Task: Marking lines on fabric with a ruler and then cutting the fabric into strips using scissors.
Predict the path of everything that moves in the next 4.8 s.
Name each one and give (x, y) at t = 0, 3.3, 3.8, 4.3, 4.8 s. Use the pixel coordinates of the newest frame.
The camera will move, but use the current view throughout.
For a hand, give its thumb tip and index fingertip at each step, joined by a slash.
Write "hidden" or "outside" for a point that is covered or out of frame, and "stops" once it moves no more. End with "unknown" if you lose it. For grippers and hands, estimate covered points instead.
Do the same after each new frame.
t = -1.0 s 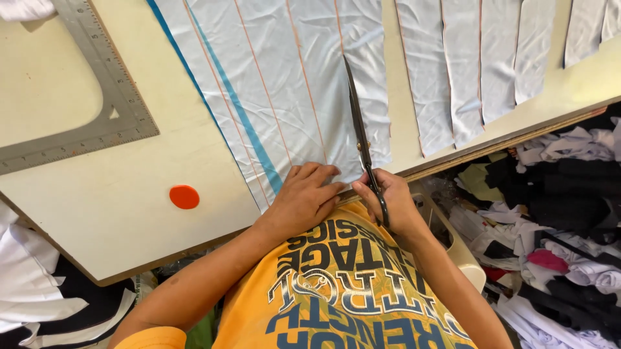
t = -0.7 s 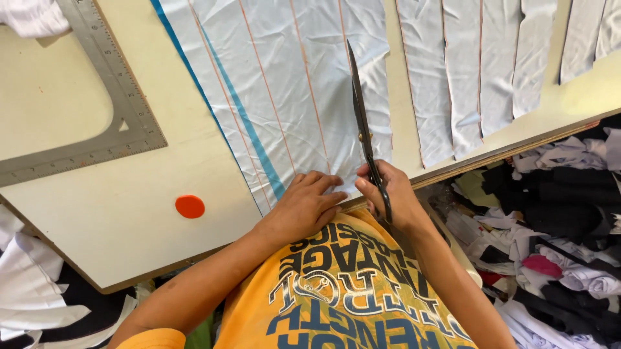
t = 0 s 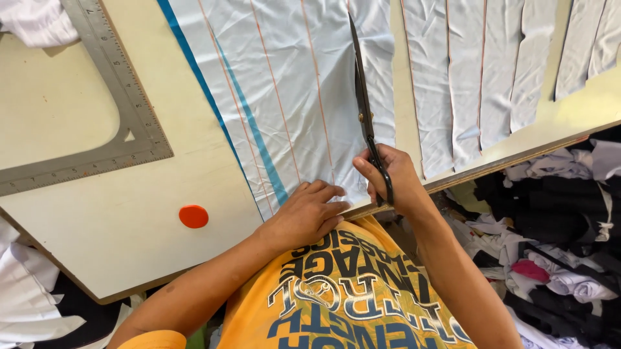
black tailor's scissors: (367, 121) (397, 254) (372, 264) (347, 244) (346, 244)
right hand: (355, 158)/(358, 162) (392, 287)/(390, 269) (371, 294)/(368, 280) (340, 279)/(340, 262) (339, 277)/(342, 274)

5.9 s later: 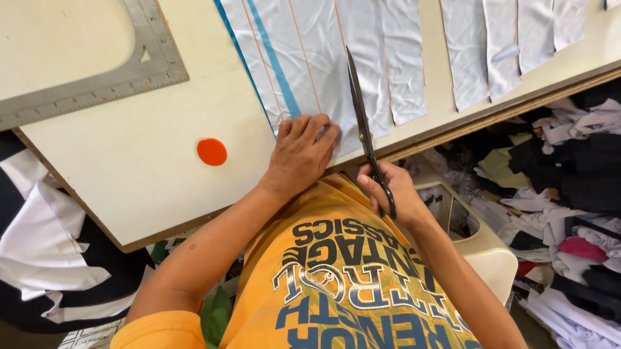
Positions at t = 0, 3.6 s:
black tailor's scissors: (366, 138) outside
right hand: (360, 175)/(360, 174) outside

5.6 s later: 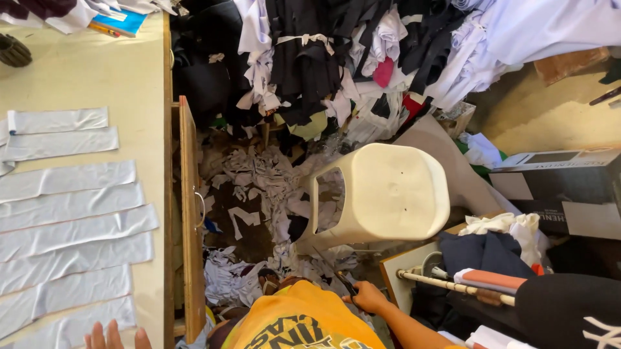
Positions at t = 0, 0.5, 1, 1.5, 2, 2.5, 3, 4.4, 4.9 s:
black tailor's scissors: (338, 273) (331, 270) (302, 291) (228, 328) (249, 345) outside outside outside outside
right hand: (342, 298)/(351, 300) (330, 287)/(342, 288) (301, 310)/(318, 314) outside/(250, 346) outside outside outside outside outside

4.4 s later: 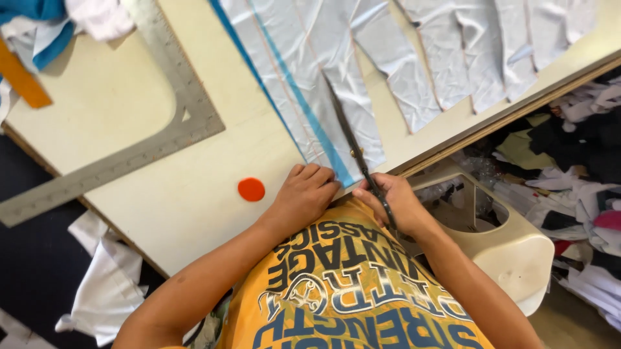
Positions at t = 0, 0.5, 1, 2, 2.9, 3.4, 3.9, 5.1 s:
black tailor's scissors: (357, 155) (363, 153) (361, 154) (350, 133) (326, 76) (314, 47) (297, 15) (369, 130)
right hand: (355, 193)/(358, 193) (360, 207)/(375, 202) (363, 203)/(362, 184) (350, 174)/(354, 178) (324, 121)/(334, 131) (311, 93)/(327, 105) (298, 61)/(314, 82) (368, 179)/(372, 173)

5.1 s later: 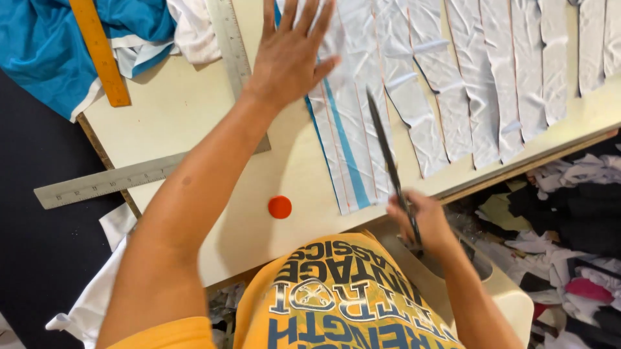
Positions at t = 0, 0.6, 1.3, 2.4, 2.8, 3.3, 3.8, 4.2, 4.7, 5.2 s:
black tailor's scissors: (391, 167) (373, 266) (361, 255) (354, 215) (352, 195) (350, 184) (347, 163) (341, 144) (335, 125) (328, 101)
teal-edged fabric offcut: hidden hidden hidden (322, 138) (320, 124) (318, 114) (318, 113) (319, 113) (317, 108) (317, 102)
left hand: (340, 56)/outside (342, 220)/(341, 218) (342, 219)/(340, 211) (340, 215)/(339, 212) (339, 216)/(338, 213) (337, 214)/(335, 213) (335, 215)/(333, 217) (334, 216)/(333, 217) (331, 219)/(332, 219) (328, 221)/(331, 221)
right hand: (387, 208)/(389, 205) (380, 302)/(371, 292) (358, 286)/(358, 286) (353, 249)/(352, 253) (350, 226)/(350, 234) (350, 216)/(350, 227) (346, 196)/(350, 211) (340, 175)/(349, 191) (335, 151)/(344, 172) (335, 128)/(332, 145)

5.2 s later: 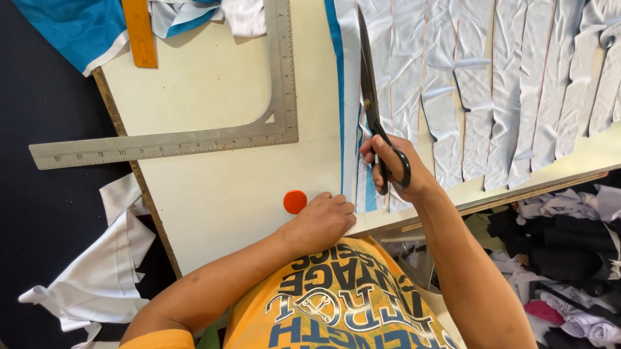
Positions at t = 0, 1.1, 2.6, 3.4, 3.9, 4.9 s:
black tailor's scissors: (371, 105) (371, 49) (487, 260) (491, 247) (491, 241) (498, 234)
bunch of pale blue fabric strips: (474, 87) (474, 87) (476, 87) (587, 96) (586, 73) (557, 62)
teal-edged fabric offcut: (347, 102) (346, 91) (330, 65) stops
left hand: (343, 224)/(345, 225) (345, 223)/(344, 224) (385, 194)/(407, 188) (499, 185)/(498, 184) (505, 168)/(516, 167) (582, 107)/outside
right hand: (374, 134)/(364, 150) (367, 76)/(364, 101) (468, 266)/(457, 272) (479, 250)/(469, 259) (481, 244)/(470, 251) (492, 235)/(479, 243)

